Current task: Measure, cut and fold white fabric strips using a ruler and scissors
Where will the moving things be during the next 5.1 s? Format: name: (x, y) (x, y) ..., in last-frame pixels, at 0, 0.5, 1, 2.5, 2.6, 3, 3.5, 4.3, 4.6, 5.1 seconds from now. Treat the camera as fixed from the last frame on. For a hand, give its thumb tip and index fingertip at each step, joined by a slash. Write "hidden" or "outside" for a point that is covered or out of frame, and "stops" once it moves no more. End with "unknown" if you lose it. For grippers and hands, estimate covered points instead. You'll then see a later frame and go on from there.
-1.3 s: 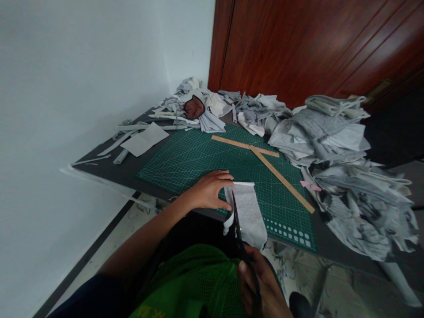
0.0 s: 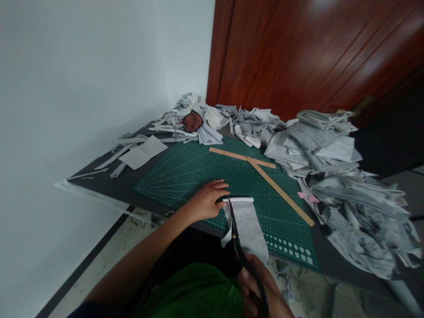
left hand: (223, 202)/(231, 198) (222, 197)/(225, 202) (220, 197)/(235, 196) (225, 201)/(233, 195) (225, 202)/(233, 195) (225, 210)/(233, 195) (225, 210)/(233, 195) (225, 211)/(233, 195) (225, 211)/(233, 195) (227, 200)/(233, 195)
right hand: (242, 266)/(236, 260) (242, 267)/(232, 263) (245, 276)/(232, 266) unknown

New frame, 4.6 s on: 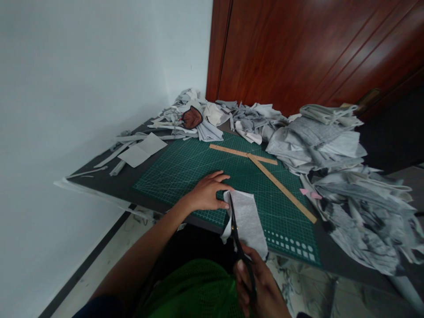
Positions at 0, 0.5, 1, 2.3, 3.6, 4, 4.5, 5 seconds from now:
black scissors: (238, 240) (239, 241) (238, 241) (239, 236) (238, 234) (240, 233) (254, 204) (252, 189)
thin white fabric offcut: (228, 224) (228, 224) (228, 223) (228, 221) (228, 220) (228, 219) (226, 218) (198, 224)
left hand: (225, 208)/(234, 193) (228, 198)/(234, 192) (220, 189)/(233, 191) (223, 190)/(232, 191) (223, 190)/(232, 191) (223, 190)/(230, 182) (219, 192)/(230, 196) (194, 203)/(196, 208)
right hand: (240, 259)/(233, 247) (242, 259)/(235, 247) (242, 257)/(238, 247) (241, 248)/(237, 242) (243, 247)/(237, 241) (247, 244)/(240, 238) (260, 209)/(257, 211) (250, 189)/(248, 190)

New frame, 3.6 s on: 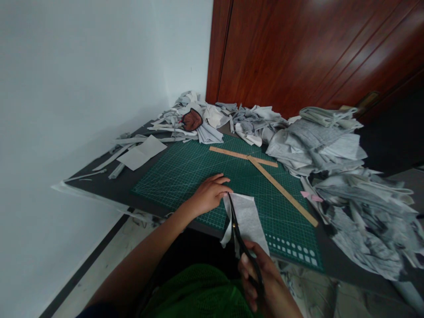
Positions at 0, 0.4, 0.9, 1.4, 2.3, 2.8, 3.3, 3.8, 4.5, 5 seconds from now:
white fabric piece: (249, 223) (251, 225) (251, 225) (251, 225) (251, 225) (251, 225) (251, 225) (258, 183) (241, 181) (238, 182)
black scissors: (239, 238) (241, 237) (255, 207) (254, 192) (250, 195) (248, 193) (255, 192) (282, 175) (282, 178) (287, 186)
thin white fabric offcut: (229, 223) (229, 222) (227, 222) (198, 228) (123, 249) (64, 266) hidden hidden hidden hidden
left hand: (223, 193)/(232, 194) (224, 193)/(230, 185) (220, 195)/(230, 199) (194, 206)/(196, 211) (146, 222)/(168, 215) (56, 243)/(78, 235) (175, 244)/(179, 222) (248, 194)/(238, 191) (247, 177)/(246, 172) (241, 185)/(238, 172)
right hand: (244, 252)/(238, 245) (249, 250)/(242, 243) (261, 213)/(258, 215) (251, 192)/(249, 193) (240, 197)/(243, 193) (239, 198)/(242, 193) (249, 191)/(247, 190) (277, 191)/(278, 182) (288, 194)/(281, 193) (212, 217)/(210, 209)

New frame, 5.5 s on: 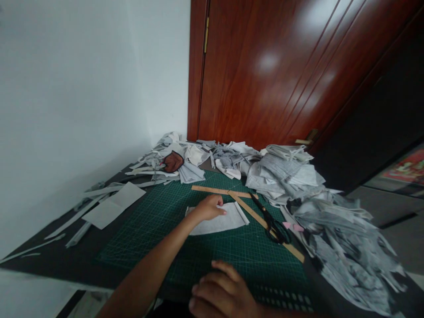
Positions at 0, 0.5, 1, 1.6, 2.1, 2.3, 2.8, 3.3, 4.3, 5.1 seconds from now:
white fabric piece: (219, 219) (215, 212) (235, 201) (235, 202) (234, 198) (235, 195) (234, 195) (230, 205) (229, 201) (218, 206)
left hand: (227, 215)/(221, 209) (226, 190)/(224, 183) (221, 196)/(221, 173) (236, 200)/(232, 193) (232, 193)/(221, 193) (227, 189)/(217, 189) (223, 186)/(217, 188) (233, 195)/(230, 193) (222, 185)/(219, 186) (212, 177)/(209, 180)
right hand: outside/(187, 315) (217, 205)/(222, 186) (238, 190)/(235, 188) (239, 185)/(241, 191) (241, 184)/(246, 189) (241, 182)/(246, 188) (241, 187)/(240, 193) (233, 195)/(229, 192) (242, 193)/(242, 197) (242, 236)/(230, 245)

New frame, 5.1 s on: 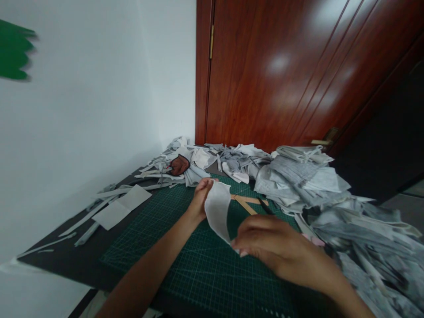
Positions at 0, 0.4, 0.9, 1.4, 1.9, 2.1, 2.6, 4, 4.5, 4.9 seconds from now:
white fabric piece: (219, 211) (236, 230) (239, 225) (232, 212) (231, 208) (230, 207) (232, 208) (234, 213) (234, 215) (230, 204)
left hand: (215, 180)/(214, 184) (236, 206)/(232, 203) (245, 208)/(239, 190) (236, 196)/(228, 177) (233, 194)/(227, 181) (233, 194)/(224, 181) (236, 195)/(227, 182) (234, 195)/(234, 197) (239, 198)/(233, 197) (230, 190)/(223, 191)
right hand: (243, 249)/(228, 258) (234, 212)/(223, 207) (240, 202)/(233, 196) (236, 201)/(238, 203) (234, 201)/(234, 205) (233, 202)/(235, 207) (235, 196)/(233, 197) (237, 196)/(234, 199) (235, 196)/(236, 197) (238, 199)/(238, 201)

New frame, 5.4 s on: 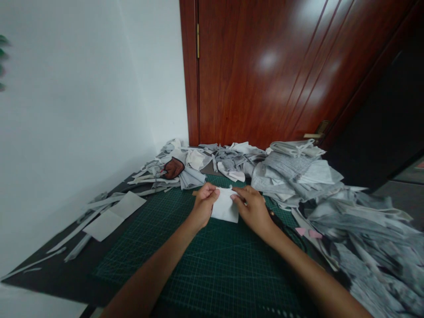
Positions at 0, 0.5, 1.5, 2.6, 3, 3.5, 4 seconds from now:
white fabric piece: (225, 205) (228, 206) (232, 204) (220, 204) (218, 202) (226, 202) (235, 197)
left hand: (222, 190)/(215, 192) (219, 190)/(215, 191) (221, 191)/(215, 193) (220, 191)/(214, 191) (219, 191)/(214, 190) (223, 191)/(218, 190) (233, 205)/(234, 202)
right hand: (233, 195)/(229, 191) (235, 192)/(237, 193) (238, 189)/(242, 184) (222, 214)/(218, 216) (221, 212)/(216, 205) (236, 191)/(235, 189) (235, 195)/(233, 193)

